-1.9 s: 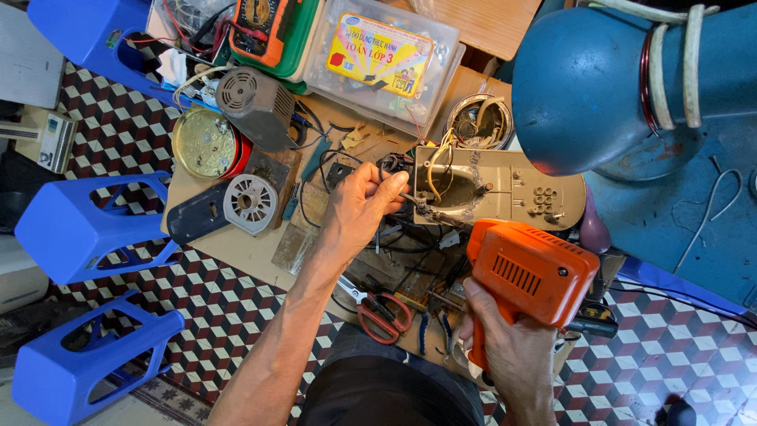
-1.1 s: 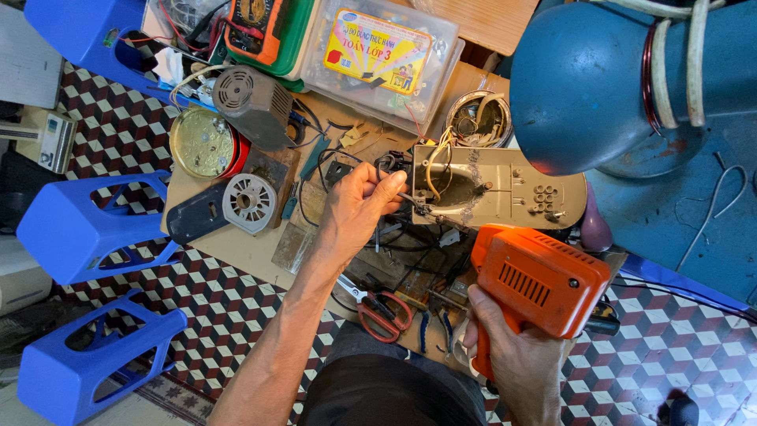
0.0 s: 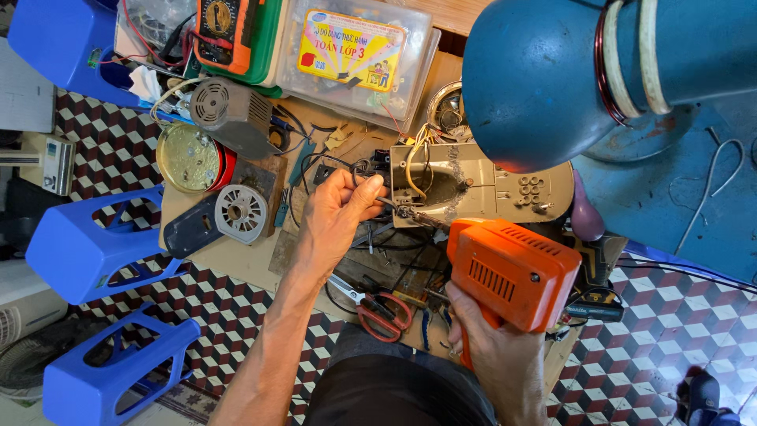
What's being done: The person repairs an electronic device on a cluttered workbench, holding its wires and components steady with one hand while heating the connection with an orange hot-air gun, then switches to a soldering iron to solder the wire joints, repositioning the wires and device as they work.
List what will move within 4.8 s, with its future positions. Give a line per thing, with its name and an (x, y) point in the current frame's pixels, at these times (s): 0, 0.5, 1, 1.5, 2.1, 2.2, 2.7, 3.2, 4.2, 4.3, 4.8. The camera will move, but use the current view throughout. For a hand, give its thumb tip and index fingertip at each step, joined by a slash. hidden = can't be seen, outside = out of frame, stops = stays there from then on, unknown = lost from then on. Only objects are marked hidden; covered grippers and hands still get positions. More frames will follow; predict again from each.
orange soldering gun: (511, 276) (517, 274) (526, 272) (524, 273) (532, 276) stops
right hand: (454, 291)/(458, 282) (459, 291)/(461, 282) (465, 288)/(469, 282) (463, 290)/(467, 284) (469, 289)/(473, 280) stops

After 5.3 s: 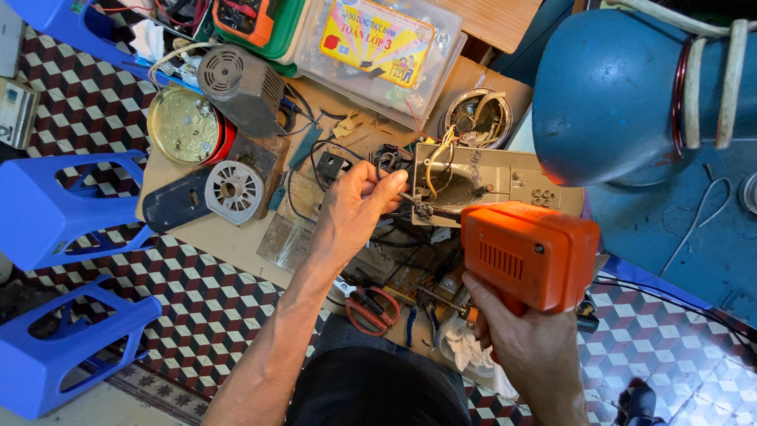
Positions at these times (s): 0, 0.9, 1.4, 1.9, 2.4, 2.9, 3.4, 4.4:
orange soldering gun: (526, 260) (506, 183) (504, 198) (637, 374) outside outside outside hidden
looped silver solder wire: (704, 215) (704, 215) (704, 215) (704, 215) (704, 215) (704, 215) (617, 206) (481, 192)
thin black electrical wire: (360, 157) (359, 161) (359, 159) (345, 153) (331, 146) (331, 147) (344, 152) (356, 157)
left hand: (398, 176)/(391, 189) (410, 171)/(399, 187) (410, 171)/(399, 187) (384, 176)/(383, 185) (355, 162)/(353, 171) (356, 167)/(353, 177) (378, 171)/(378, 180) (405, 169)/(398, 182)
right hand: (472, 285)/(478, 277) (465, 234)/(493, 254) (467, 246)/(490, 260) (588, 364)/(567, 350) (751, 315)/(714, 326) (642, 274)/(655, 274) (687, 209)/(693, 213) (450, 205)/(461, 194)

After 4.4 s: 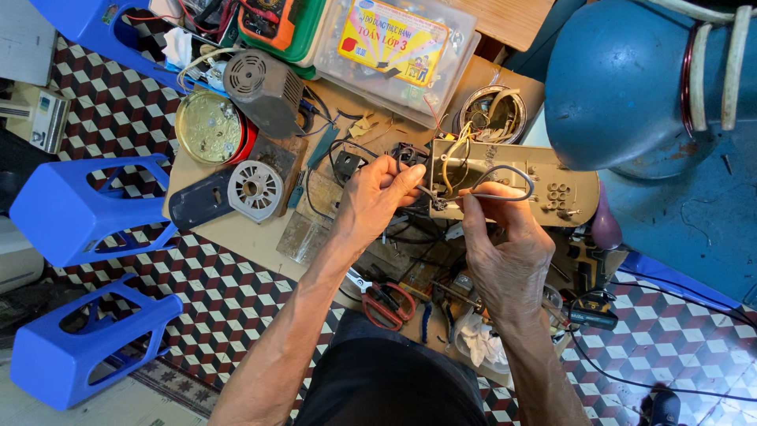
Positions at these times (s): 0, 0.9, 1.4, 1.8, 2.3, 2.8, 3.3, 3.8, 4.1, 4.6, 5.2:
looped silver solder wire: (497, 187) (481, 185) (475, 179) (470, 176) (457, 168) (445, 165) (451, 158) (453, 163) (443, 171) stops
orange and grey soldering iron: hidden hidden hidden hidden hidden (486, 312) (504, 323) (576, 232) (549, 221) (536, 220) (538, 223)
left hand: (421, 165)/(414, 178) (416, 171)/(410, 183) (415, 171)/(409, 183) (417, 169)/(400, 183) (469, 196)/(462, 151) (444, 189)/(440, 178) (448, 187)/(443, 173) (448, 188)/(442, 178) (442, 192)/(438, 182) stops
right hand: (467, 200)/(477, 189) (458, 199)/(466, 189) (455, 196)/(461, 186) (449, 195)/(456, 183) (459, 200)/(464, 186) (505, 307)/(493, 318) (519, 300)/(516, 300) (580, 239)/(612, 219) (553, 232)/(577, 209) (540, 229)/(565, 205) (543, 232)/(568, 210)

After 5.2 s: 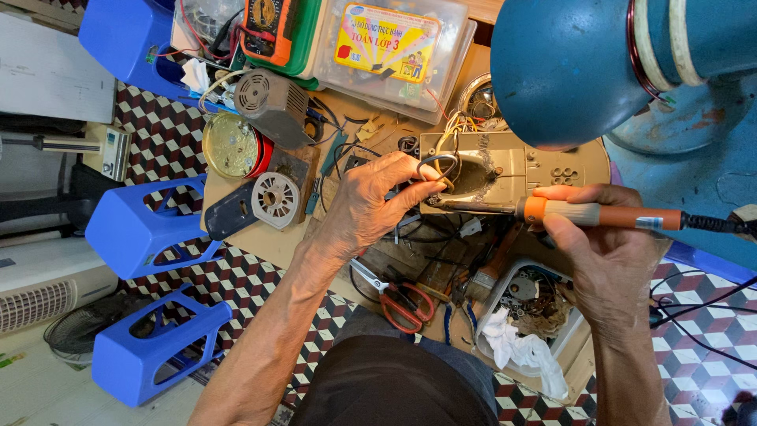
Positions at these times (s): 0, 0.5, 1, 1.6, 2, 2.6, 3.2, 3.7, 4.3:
looped silver solder wire: (439, 167) (439, 167) (442, 166) (453, 162) (455, 161) (453, 161) (444, 162) (436, 163) (431, 162)
orange and grey soldering iron: (554, 212) (556, 213) (570, 233) (527, 257) (516, 252) (499, 259) (486, 270) (508, 274) (514, 266)
right hand: (556, 221)/(582, 196) (559, 219)/(587, 194) (577, 232)/(603, 220) (529, 239)/(545, 248) (508, 236)/(525, 243) (482, 250)/(510, 249) (468, 273)/(499, 266) (498, 273)/(526, 270) (508, 262)/(530, 260)

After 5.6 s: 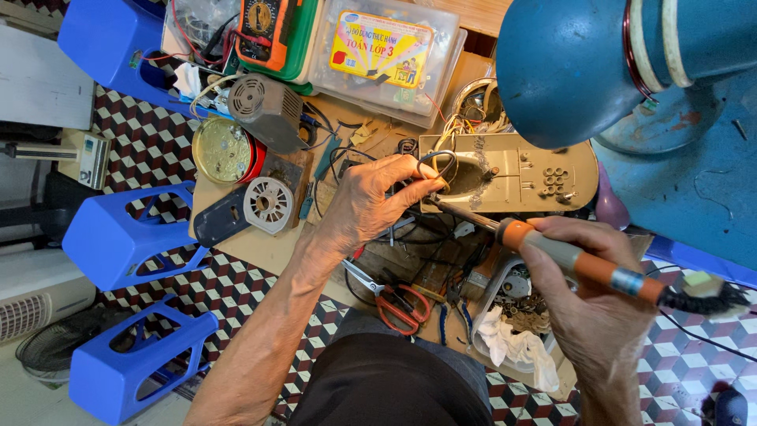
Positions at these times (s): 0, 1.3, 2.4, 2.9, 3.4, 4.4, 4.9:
orange and grey soldering iron: (532, 244) (513, 229) (501, 247) (495, 247) (476, 251) (506, 243) (506, 248)
left hand: (436, 186)/(434, 178) (433, 188)/(431, 181) (435, 188)/(433, 180) (434, 188)/(433, 180) (433, 187)/(428, 180) (397, 178)/(393, 181) (404, 182)/(396, 186)
right hand: (529, 250)/(550, 230) (506, 244)/(521, 221) (495, 258)/(516, 237) (483, 255)/(507, 236) (459, 259)/(489, 240) (497, 259)/(516, 235) (500, 263)/(515, 238)

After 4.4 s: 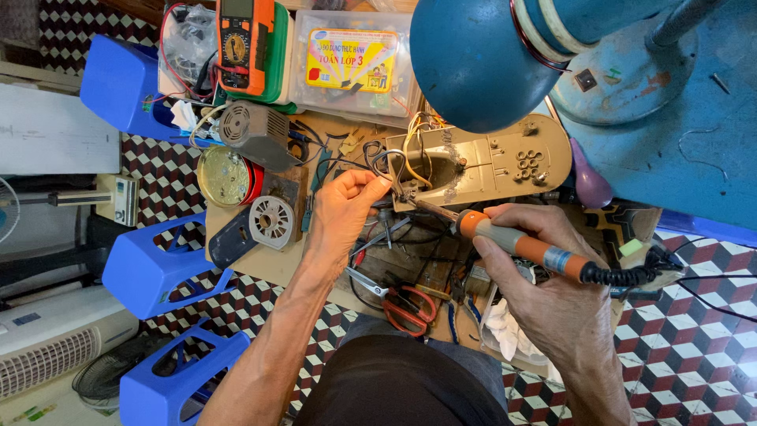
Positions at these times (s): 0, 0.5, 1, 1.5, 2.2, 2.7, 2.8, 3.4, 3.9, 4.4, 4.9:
orange and grey soldering iron: (488, 231) (487, 236) (482, 228) (476, 225) (444, 231) (433, 257) (431, 263) (466, 265) (466, 265) (452, 253) (451, 250)
left hand: (383, 180)/(382, 184) (390, 184)/(385, 188) (398, 185)/(394, 189) (403, 184)/(400, 187) (405, 184)/(403, 189) (400, 185)/(399, 189) (399, 185)/(396, 190) (397, 185)/(395, 190) stops
right hand: (482, 248)/(498, 222) (484, 251)/(494, 225) (480, 247)/(485, 217) (473, 242)/(478, 216) (431, 243)/(448, 223) (417, 275)/(437, 254) (417, 278)/(436, 258) (455, 276)/(483, 257) (459, 272)/(484, 257) (439, 264)/(464, 243) (439, 264)/(463, 239)

